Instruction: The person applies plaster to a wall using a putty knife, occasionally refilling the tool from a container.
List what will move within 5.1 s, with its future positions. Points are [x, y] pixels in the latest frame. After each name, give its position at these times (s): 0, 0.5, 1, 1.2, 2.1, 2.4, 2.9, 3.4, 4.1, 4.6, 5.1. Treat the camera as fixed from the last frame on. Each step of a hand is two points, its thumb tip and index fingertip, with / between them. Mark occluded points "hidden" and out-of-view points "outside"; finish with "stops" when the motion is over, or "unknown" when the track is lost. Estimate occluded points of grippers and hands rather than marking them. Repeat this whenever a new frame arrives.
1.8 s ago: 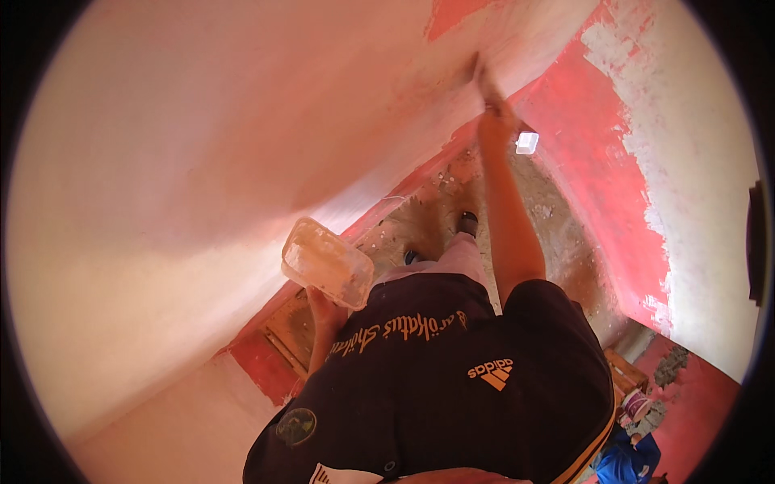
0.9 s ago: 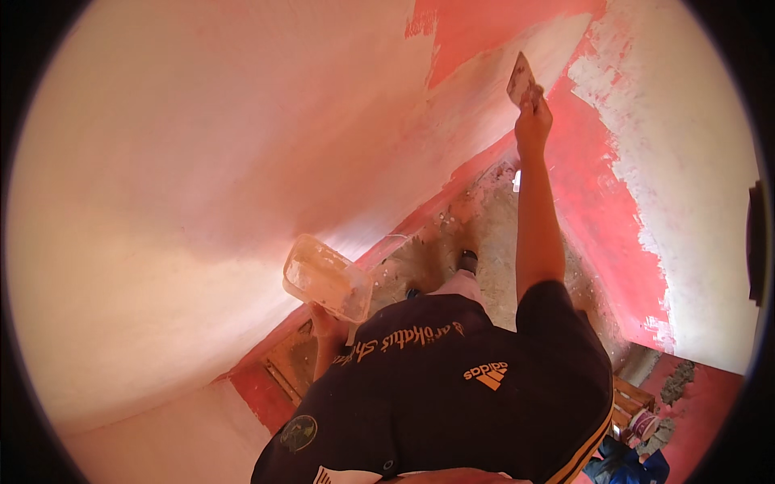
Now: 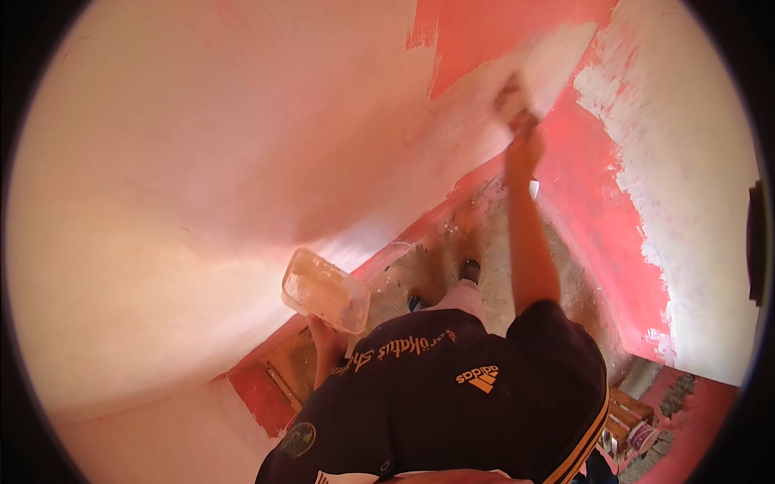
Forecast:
clear plastic plaster container: [326, 292] [334, 291] [366, 275] [386, 267] [419, 269] [419, 267] [416, 268] [394, 271] [330, 314] [329, 317] [333, 312]
wide putty knife: [516, 106] [419, 163] [471, 111] [515, 126] [465, 114] [575, 51] [557, 61] [481, 141] [433, 145] [424, 150] [414, 168]
left hand: [306, 315]/[320, 291] [315, 314]/[328, 288] [350, 298]/[356, 275] [372, 290]/[377, 268] [420, 286]/[410, 278] [426, 283]/[405, 276] [411, 285]/[401, 268] [378, 294]/[378, 273] [312, 335]/[324, 314] [307, 339]/[322, 317] [310, 331]/[327, 310]
right hand: [524, 117]/[509, 124] [444, 167]/[440, 157] [478, 127]/[472, 112] [516, 118]/[503, 111] [488, 131]/[481, 118] [572, 65]/[567, 58] [556, 77]/[548, 68] [482, 156]/[476, 141] [428, 170]/[429, 152] [423, 165]/[429, 145] [416, 187]/[416, 174]

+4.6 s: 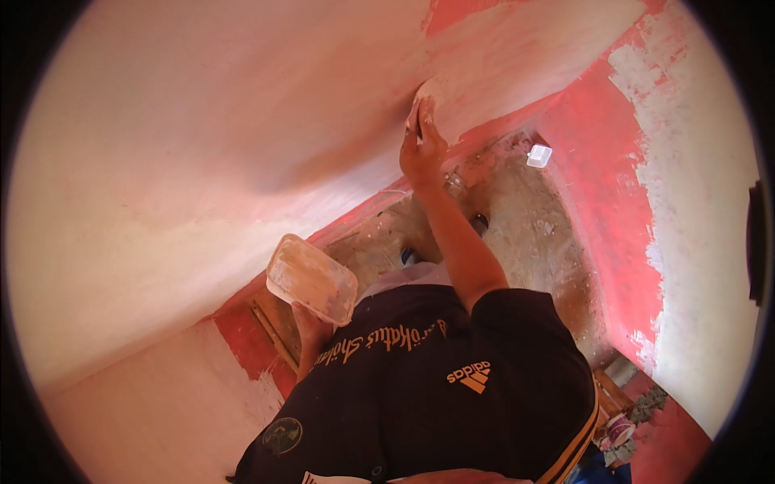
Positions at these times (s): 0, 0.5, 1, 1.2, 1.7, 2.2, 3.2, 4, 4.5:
clear plastic plaster container: [311, 280] [316, 274] [315, 274] [314, 275] [315, 273] [346, 252] [411, 205] [405, 217] [422, 206]
wide putty knife: [423, 106] [411, 125] [412, 150] [508, 97] [555, 73] [470, 124] [620, 30] [630, 16] [613, 24]
left hand: [288, 304]/[305, 278] [292, 295]/[311, 271] [293, 298]/[310, 271] [294, 299]/[310, 272] [294, 295]/[310, 272] [322, 273]/[337, 250] [396, 225]/[400, 206] [387, 238]/[393, 221] [401, 222]/[413, 205]
right hand: [420, 123]/[428, 102] [411, 146]/[412, 131] [430, 158]/[432, 144] [490, 119]/[490, 109] [550, 82]/[540, 83] [493, 121]/[486, 115] [621, 43]/[613, 37] [632, 23]/[629, 16] [627, 38]/[612, 38]

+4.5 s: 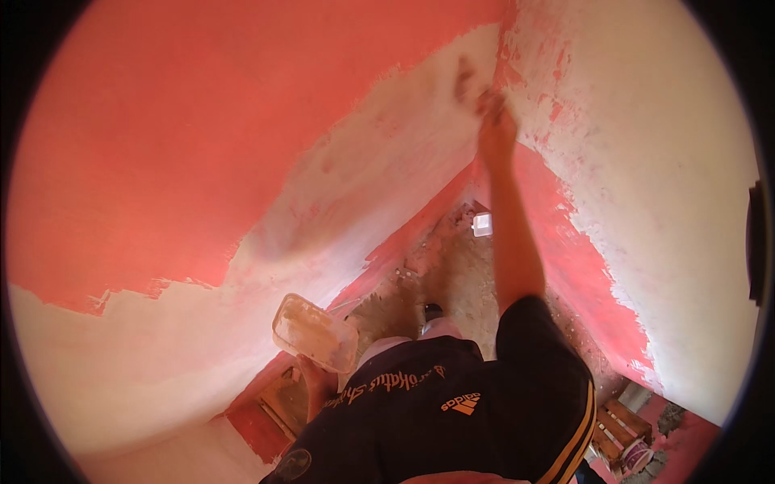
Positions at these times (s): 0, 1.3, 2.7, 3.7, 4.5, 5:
clear plastic plaster container: [315, 333] [287, 370] [266, 392] [270, 387] [273, 378] [274, 375]
wide putty knife: [475, 87] [330, 271] [280, 289] [307, 267] [336, 258] [302, 314]
left hand: [296, 349]/[310, 331] [273, 388]/[287, 370] [250, 407]/[263, 388] [255, 401]/[270, 382] [261, 395]/[274, 375] [264, 392]/[271, 371]
right hand: [493, 98]/[481, 104] [334, 288]/[330, 268] [287, 307]/[283, 295] [307, 286]/[309, 274] [341, 272]/[342, 263] [309, 319]/[310, 309]

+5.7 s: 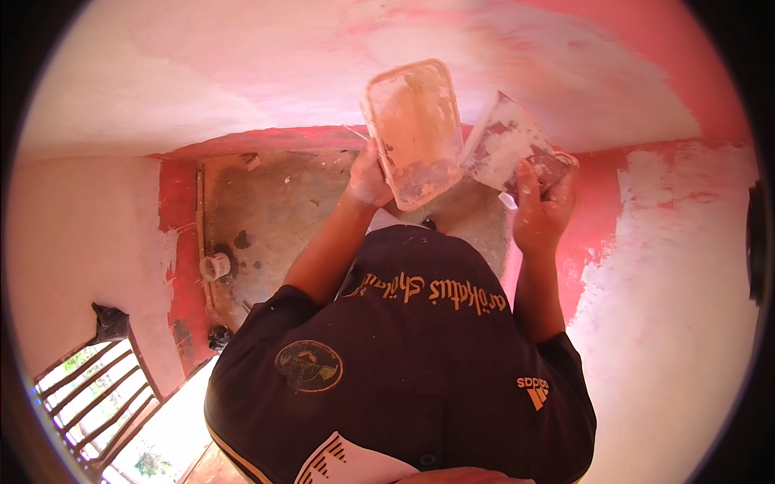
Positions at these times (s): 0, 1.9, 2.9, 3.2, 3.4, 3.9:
clear plastic plaster container: [413, 133] [473, 152] [480, 140] [492, 155] [495, 156] [503, 166]
wide putty knife: [513, 150] [516, 141] [547, 151] [557, 160] [551, 153] [558, 156]
left hand: [364, 135]/[407, 114] [439, 150]/[475, 129] [436, 144]/[480, 125] [454, 159]/[485, 135] [462, 158]/[488, 133] [464, 161]/[495, 138]
right hand: [526, 165]/[537, 151] [524, 138]/[528, 124] [557, 150]/[554, 134] [568, 159]/[566, 145] [561, 151]/[561, 138] [570, 155]/[570, 144]

